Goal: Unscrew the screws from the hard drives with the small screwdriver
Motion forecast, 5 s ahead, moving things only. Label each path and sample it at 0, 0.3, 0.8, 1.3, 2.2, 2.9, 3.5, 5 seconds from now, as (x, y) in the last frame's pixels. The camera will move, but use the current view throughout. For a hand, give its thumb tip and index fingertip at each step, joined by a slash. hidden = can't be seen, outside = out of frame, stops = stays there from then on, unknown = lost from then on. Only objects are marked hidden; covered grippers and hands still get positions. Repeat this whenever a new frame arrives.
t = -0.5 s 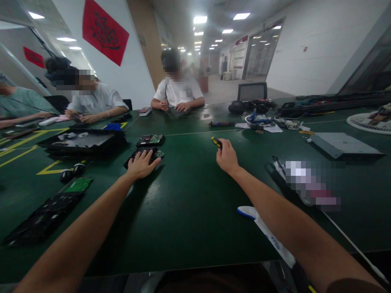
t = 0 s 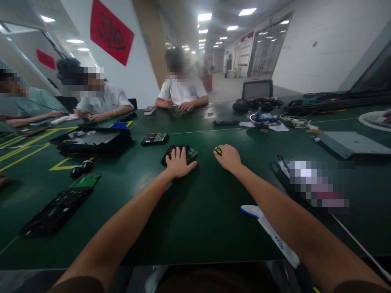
small black and yellow screwdriver: (219, 152) (221, 154) (227, 152) (232, 152) (240, 153) (225, 154) (225, 156) (223, 161)
black hard drive: (175, 155) (198, 156) (198, 154) (189, 161) (206, 158) (196, 165) (202, 165) (201, 166)
small green circuit board: (191, 154) (214, 153) (223, 151) (224, 150) (232, 148) (207, 159) (210, 163) (211, 164)
left hand: (197, 161)/(184, 147) (222, 165)/(208, 146) (205, 162)/(192, 145) (183, 174)/(183, 153) (203, 170)/(198, 146) (192, 177)/(187, 153) (198, 174)/(193, 155) (213, 182)/(213, 163)
right hand: (214, 151)/(218, 151) (214, 154)/(220, 151) (225, 153)/(228, 151) (221, 153)/(231, 150) (229, 146)/(232, 143) (213, 157)/(212, 154) (214, 159)/(215, 157) (210, 161)/(214, 160)

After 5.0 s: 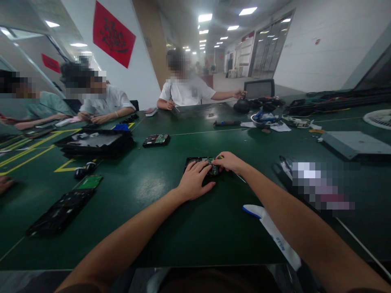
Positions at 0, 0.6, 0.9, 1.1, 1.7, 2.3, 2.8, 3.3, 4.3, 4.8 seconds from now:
small black and yellow screwdriver: (224, 162) (223, 160) (222, 160) (222, 160) (222, 159) (222, 159) (228, 152) (228, 152) (223, 154) (223, 154)
small green circuit board: (212, 166) (211, 164) (210, 164) (210, 164) (211, 164) (210, 162) (215, 153) (213, 156) (210, 164) (210, 164)
left hand: (214, 183)/(214, 165) (211, 178)/(213, 165) (208, 178)/(212, 168) (207, 177)/(211, 167) (206, 177)/(211, 166) (206, 177)/(211, 166) (205, 173)/(198, 155) (206, 175)/(195, 155) unknown
right hand: (211, 162)/(215, 161) (212, 162)/(215, 159) (211, 162)/(215, 158) (211, 163)/(215, 157) (212, 162)/(215, 157) (212, 160)/(215, 156) (217, 150)/(220, 151) (217, 149)/(216, 153) (212, 157)/(214, 151) (213, 158)/(214, 151)

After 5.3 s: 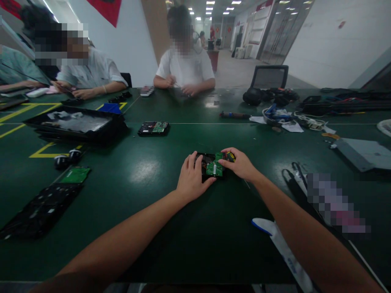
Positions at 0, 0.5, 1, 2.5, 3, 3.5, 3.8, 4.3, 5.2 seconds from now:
left hand: (213, 177)/(203, 155) (225, 191)/(220, 172) (227, 193)/(223, 172) (222, 178)/(224, 168) stops
right hand: (221, 160)/(221, 152) (220, 160)/(221, 153) (221, 161)/(221, 156) (232, 153)/(230, 154) (237, 152)/(232, 150) (232, 151)/(232, 153) (248, 148)/(244, 147) (240, 153)/(240, 155) (235, 152)/(236, 152)

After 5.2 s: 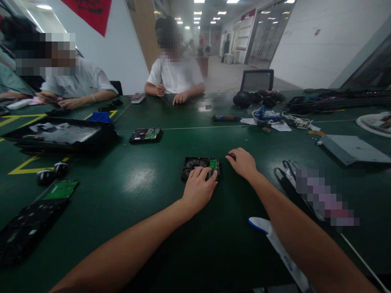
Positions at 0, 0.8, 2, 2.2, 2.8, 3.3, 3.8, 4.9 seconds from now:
black hard drive: (200, 169) (200, 169) (203, 162) (208, 159) (210, 164) stops
left hand: (215, 181)/(218, 171) (215, 181)/(218, 171) (218, 177)/(219, 170) (209, 177)/(214, 170) (204, 181)/(209, 174) (203, 173)/(205, 169) (197, 168)/(200, 166) (203, 166)/(205, 164)
right hand: (228, 154)/(229, 155) (227, 154)/(228, 155) (232, 152)/(233, 154) (236, 152)/(237, 152) (238, 153)/(236, 151) (238, 154)/(235, 152) (240, 153)/(237, 150) (233, 148)/(234, 147)

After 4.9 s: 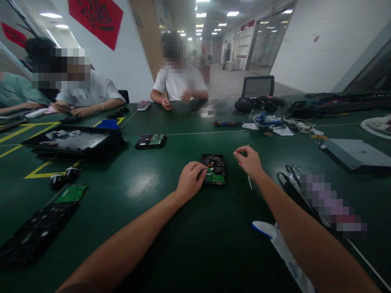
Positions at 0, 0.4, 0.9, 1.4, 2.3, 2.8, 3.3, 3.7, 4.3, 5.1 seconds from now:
small black and yellow screwdriver: (247, 169) (238, 179) (238, 175) (239, 176) (239, 175) (239, 175) (239, 175) (239, 175) (239, 175) (232, 168)
left hand: (205, 171)/(208, 169) (220, 166)/(223, 164) (207, 158)/(209, 159) (205, 165)/(207, 167) (205, 165)/(207, 165) (206, 163)/(207, 165) (206, 165)/(206, 167) (206, 165)/(207, 166) (205, 167)/(207, 169) (207, 180)/(199, 177)
right hand: (234, 153)/(236, 152) (222, 163)/(225, 161) (224, 163)/(224, 159) (225, 162)/(224, 158) (225, 162)/(224, 159) (225, 162)/(224, 159) (225, 163)/(224, 159) (225, 163)/(224, 159) (226, 160)/(224, 158) (226, 157)/(230, 150)

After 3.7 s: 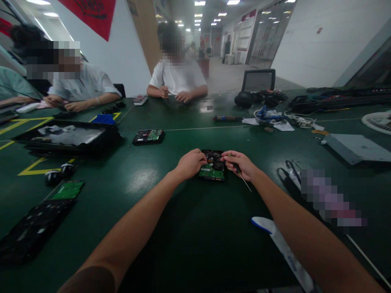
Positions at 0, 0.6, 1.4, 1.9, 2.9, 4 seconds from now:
small black and yellow screwdriver: (239, 171) (239, 171) (232, 163) (234, 162) (217, 158) (207, 157)
left hand: (205, 161)/(206, 162) (205, 163)/(207, 165) (206, 176)/(198, 172) (206, 164)/(203, 164) (216, 162)/(211, 165) (206, 157)/(204, 160)
right hand: (225, 158)/(224, 154) (226, 156)/(224, 154) (226, 153)/(230, 146) (230, 150)/(229, 145) (224, 152)/(225, 150) (219, 157)/(219, 150)

